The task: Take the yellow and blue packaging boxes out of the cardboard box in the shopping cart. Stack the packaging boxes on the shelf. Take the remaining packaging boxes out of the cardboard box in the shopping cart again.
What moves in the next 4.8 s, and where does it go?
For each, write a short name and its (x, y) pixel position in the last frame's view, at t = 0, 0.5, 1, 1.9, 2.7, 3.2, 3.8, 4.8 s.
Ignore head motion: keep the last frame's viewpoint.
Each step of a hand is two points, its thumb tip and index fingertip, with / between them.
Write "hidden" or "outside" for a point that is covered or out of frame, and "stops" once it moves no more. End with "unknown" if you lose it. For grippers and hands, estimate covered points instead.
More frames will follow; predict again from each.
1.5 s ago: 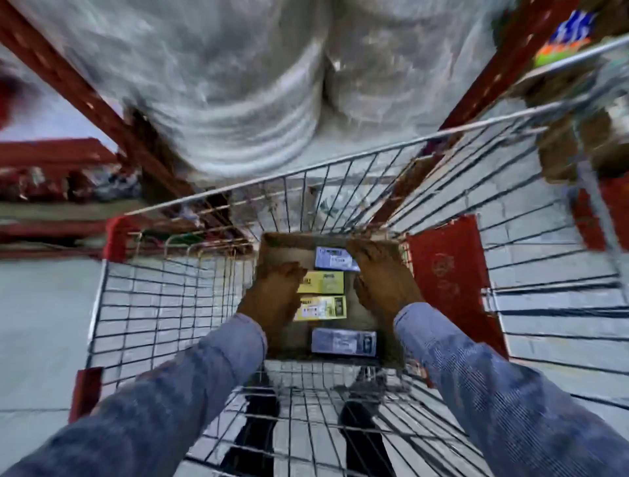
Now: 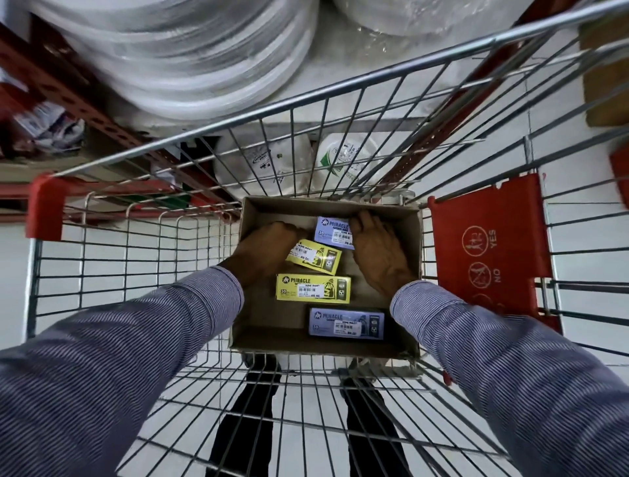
yellow packaging box: (313, 256) (269, 246) hidden hidden hidden hidden hidden hidden
blue packaging box: (339, 234) (355, 206) hidden hidden hidden hidden hidden hidden
yellow packaging box: (313, 288) (313, 288) (313, 288) (313, 288) (313, 288) (313, 288) (313, 288) (313, 255)
blue packaging box: (346, 324) (346, 324) (346, 324) (346, 324) (346, 324) (346, 324) (346, 324) (343, 309)
left hand: (302, 266)/(309, 236) (267, 262)/(262, 222) unknown
right hand: (364, 248)/(355, 222) (374, 240)/(383, 192) unknown

